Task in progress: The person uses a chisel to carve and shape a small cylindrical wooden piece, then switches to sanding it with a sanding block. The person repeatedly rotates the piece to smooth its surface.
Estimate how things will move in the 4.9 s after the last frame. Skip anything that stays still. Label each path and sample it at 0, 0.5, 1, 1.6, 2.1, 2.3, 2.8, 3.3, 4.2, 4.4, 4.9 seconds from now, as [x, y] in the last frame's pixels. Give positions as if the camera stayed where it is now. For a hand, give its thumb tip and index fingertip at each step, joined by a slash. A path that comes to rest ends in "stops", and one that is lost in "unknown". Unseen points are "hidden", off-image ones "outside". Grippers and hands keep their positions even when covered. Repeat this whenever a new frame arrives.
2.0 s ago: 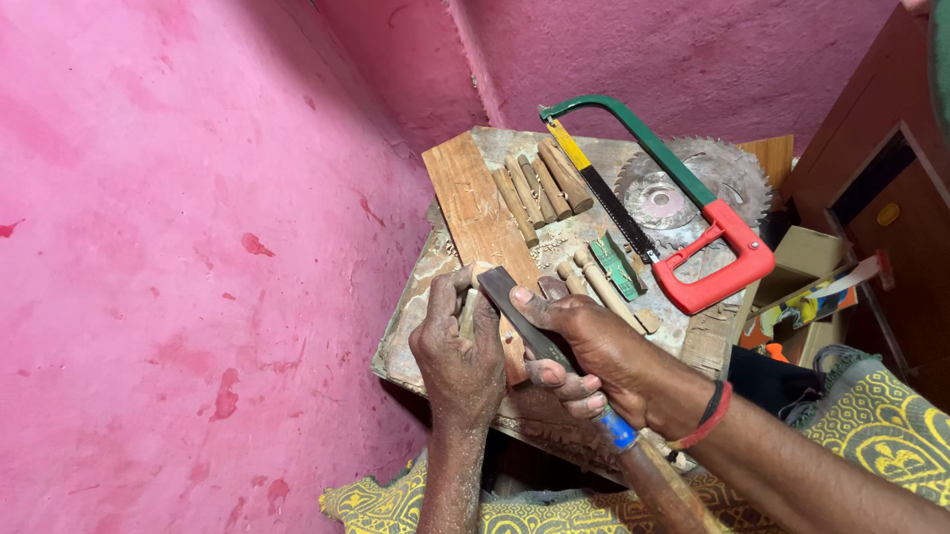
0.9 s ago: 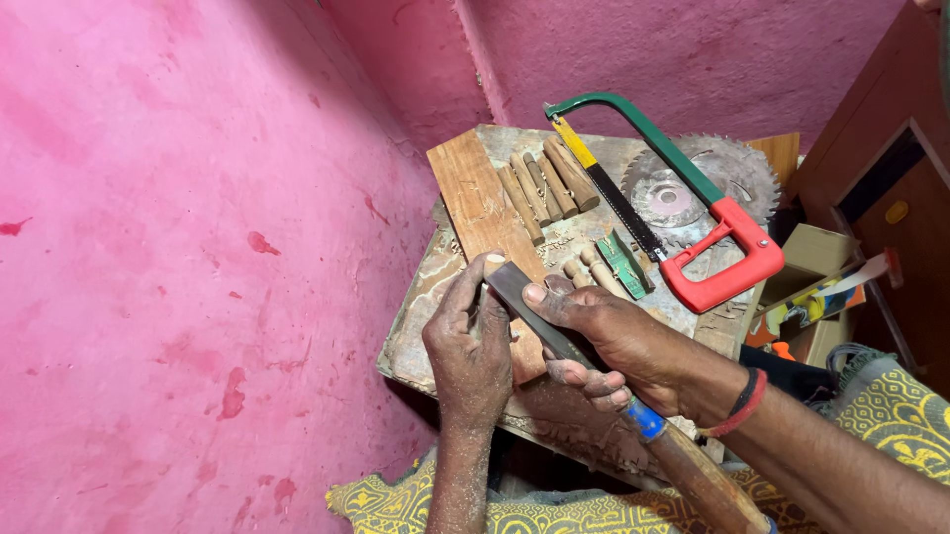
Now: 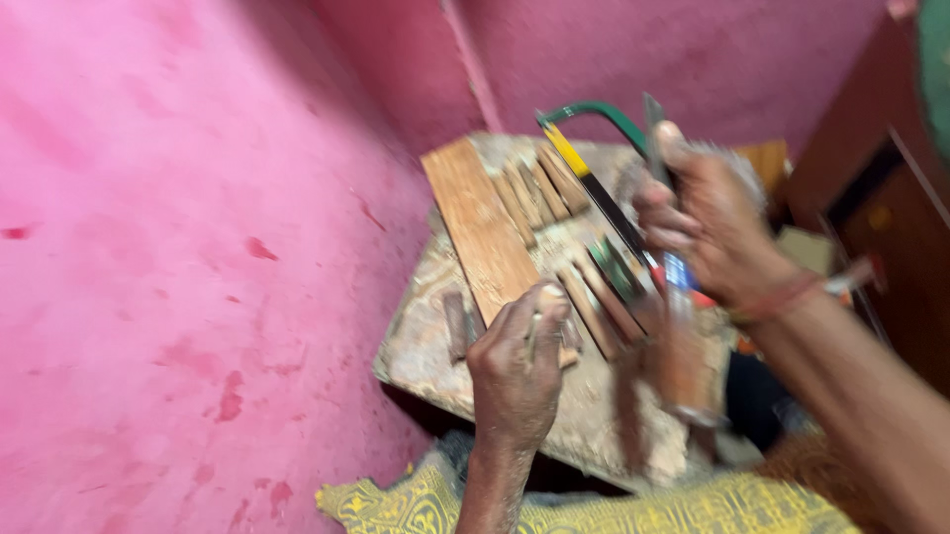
wood-handled chisel with blue collar: [675, 271] [633, 413] [635, 414] [621, 424] [633, 407] [633, 421] [637, 416] [636, 363] [633, 417] [638, 418] [610, 409]
pale carved cylindrical wooden peg: [546, 300] [473, 292] [479, 289] [485, 293] [481, 288] [476, 290] [482, 297] [517, 308] [476, 297] [479, 298] [499, 315]
left hand: [555, 303]/[546, 278] [481, 293]/[481, 267] [488, 291]/[481, 257] [486, 293]/[472, 259] [492, 292]/[486, 265] [487, 289]/[485, 260] [494, 295]/[479, 256] [539, 301]/[534, 291] [490, 297]/[484, 275] [492, 298]/[487, 272] [516, 306]/[513, 307]
right hand: [626, 123]/[626, 165] [531, 291]/[523, 313] [531, 294]/[545, 347] [531, 293]/[532, 339] [542, 275]/[555, 324] [526, 296]/[540, 350] [531, 294]/[542, 344] [572, 210]/[566, 260] [527, 298]/[539, 345] [530, 296]/[541, 343] [538, 259]/[541, 315]

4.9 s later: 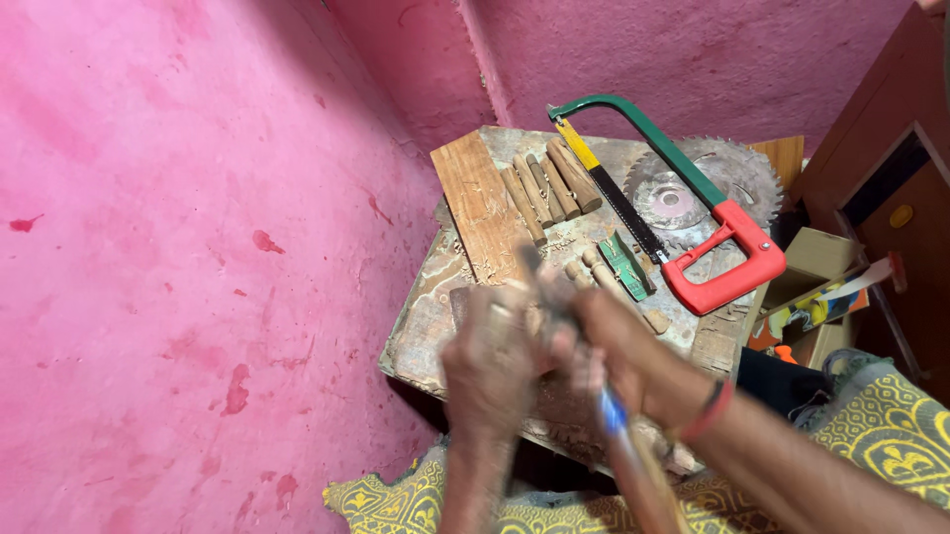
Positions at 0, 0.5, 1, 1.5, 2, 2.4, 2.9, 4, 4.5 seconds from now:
wood-handled chisel with blue collar: [613, 411] [636, 414] [639, 422] [630, 427] [630, 394] [635, 423] [636, 421] stops
pale carved cylindrical wooden peg: [502, 311] [481, 288] [480, 294] [481, 299] [474, 287] [478, 289] [478, 293] [479, 288] [487, 291]
left hand: [519, 303]/[516, 304] [488, 292]/[489, 282] [489, 296]/[487, 275] [494, 289]/[487, 284] [480, 286]/[488, 282] [486, 290]/[486, 270] [492, 291]/[481, 261] [486, 288]/[484, 258] [498, 296]/[479, 254]
right hand: [543, 255]/[545, 313] [536, 289]/[539, 335] [530, 297]/[543, 346] [536, 291]/[540, 348] [555, 259]/[564, 311] [527, 297]/[541, 355] [529, 293]/[541, 349] [527, 296]/[539, 352] [532, 294]/[547, 340]

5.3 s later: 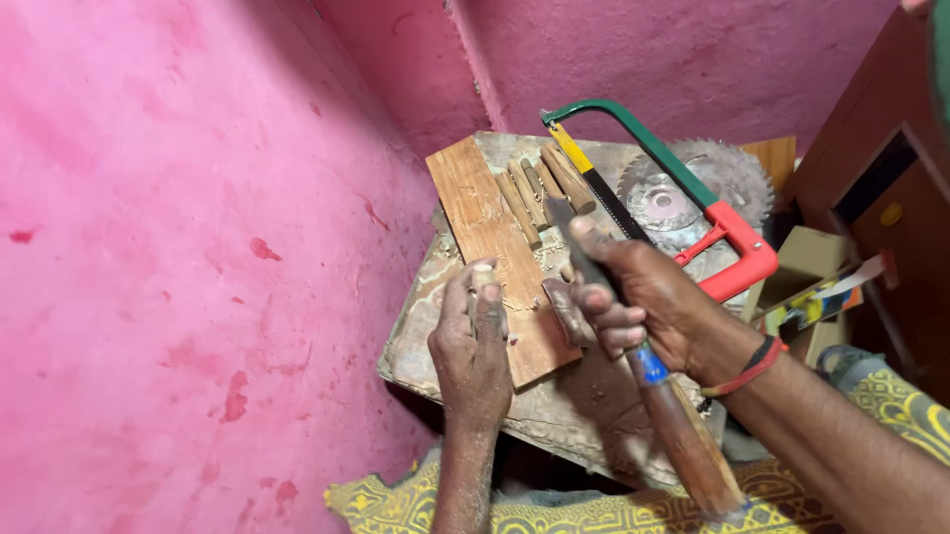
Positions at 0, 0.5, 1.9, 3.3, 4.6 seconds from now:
wood-handled chisel with blue collar: [647, 366] [641, 424] [639, 408] [634, 353] [646, 385]
pale carved cylindrical wooden peg: [479, 291] [486, 295] [487, 291] [467, 283] [552, 296]
right hand: [590, 224]/[583, 276] [534, 299]/[544, 356] [542, 282]/[563, 333] [602, 223]/[598, 253] [589, 291]/[567, 300]

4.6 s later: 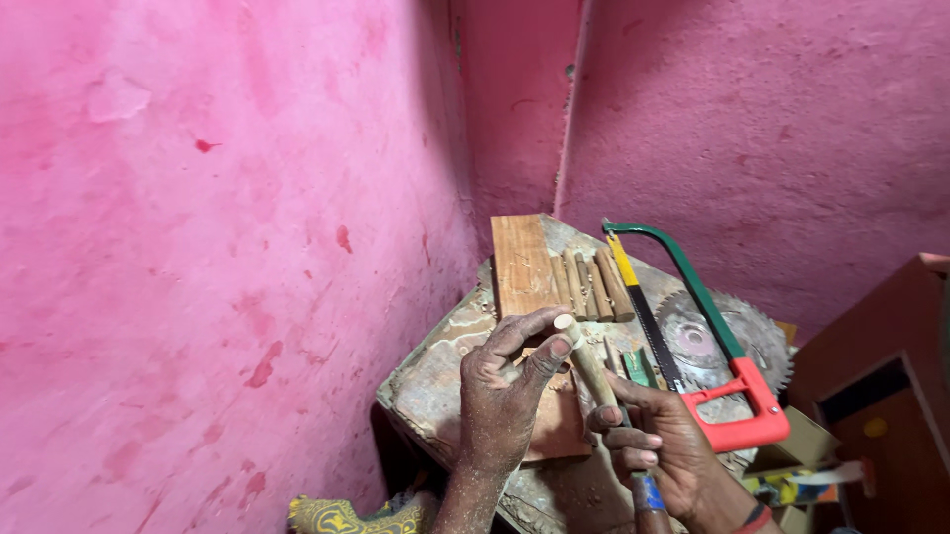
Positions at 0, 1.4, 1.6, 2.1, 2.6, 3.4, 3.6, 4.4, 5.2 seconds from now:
wood-handled chisel with blue collar: [644, 490] [642, 476] [650, 467] [667, 449] [648, 429] [433, 360] [432, 361] [434, 373] [460, 369]
pale carved cylindrical wooden peg: [589, 369] [495, 335] [493, 350] [459, 369] [571, 394] [406, 373] [407, 373] [399, 395] [639, 331]
left hand: [564, 343]/[561, 314] [517, 330]/[498, 317] [500, 320]/[493, 298] [427, 292]/[464, 303] [620, 395]/[604, 404] [445, 360]/[429, 356] [440, 365]/[422, 363] [442, 377]/[426, 377] [584, 376]/[564, 392]
right hand: [616, 378]/[591, 379] [620, 363]/[609, 380] [630, 354]/[622, 373] [653, 337]/[645, 355] [663, 340]/[645, 345] [655, 329]/[618, 326] [654, 330]/[619, 327] [676, 323]/[635, 320] [659, 335]/[637, 348]

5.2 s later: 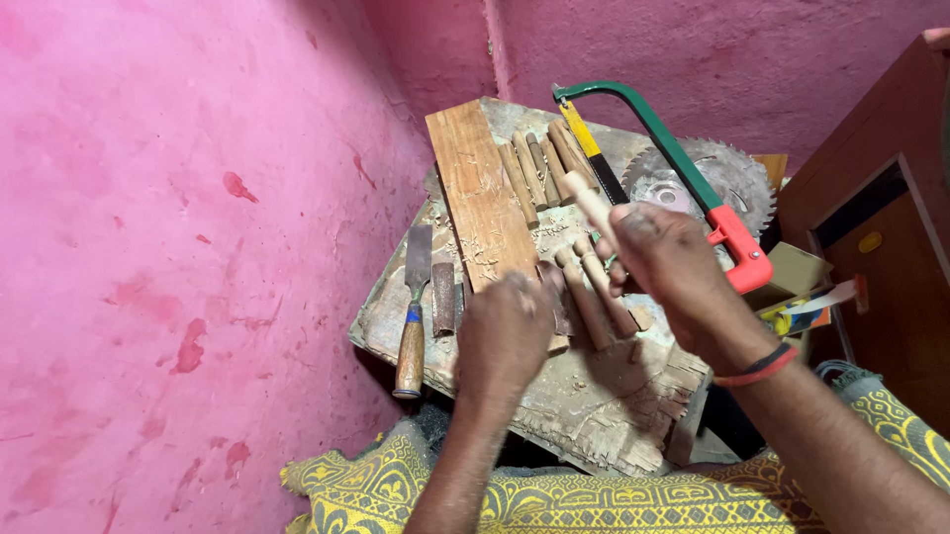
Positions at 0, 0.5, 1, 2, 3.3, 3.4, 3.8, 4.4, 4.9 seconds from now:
pale carved cylindrical wooden peg: [598, 215] [568, 241] [544, 270] [551, 295] [549, 298] [554, 292] [546, 290] [542, 281] [537, 278]
curved brown sandpaper piece: [554, 297] [504, 254] [469, 246] [482, 232] [487, 223] stops
left hand: [551, 277]/[538, 297] [516, 266]/[507, 278] [431, 247]/[453, 243] [473, 248]/[501, 243] [467, 236]/[504, 242] stops
right hand: [619, 213]/[600, 234] [581, 250]/[567, 227] [560, 284]/[539, 248] [557, 295]/[539, 289] [552, 281]/[552, 318] [560, 270]/[554, 307] [554, 278]/[537, 311] [555, 278]/[539, 308] [553, 273]/[532, 303]

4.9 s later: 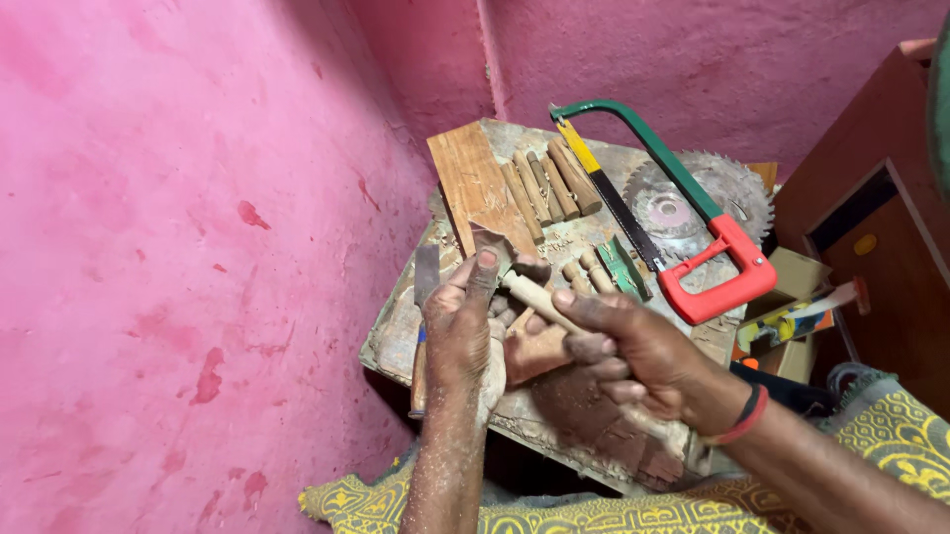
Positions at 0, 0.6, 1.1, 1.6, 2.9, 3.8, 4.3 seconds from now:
pale carved cylindrical wooden peg: [548, 304] [544, 299] [547, 311] [545, 303] [537, 325] [542, 313] [539, 314]
curved brown sandpaper piece: [506, 260] [505, 266] [501, 267] [500, 268] [495, 297] [495, 292] [477, 295]
left hand: [482, 262]/[512, 263] [492, 258]/[510, 259] [486, 258]/[516, 263] [482, 259]/[517, 264] [469, 274]/[492, 243] [461, 261]/[506, 251] [438, 271]/[484, 254]
right hand: [564, 298]/[544, 329] [555, 311]/[549, 319] [556, 313]/[576, 330] [569, 306]/[571, 303] [543, 336]/[546, 326] [550, 322]/[548, 316] [548, 330]/[546, 310]

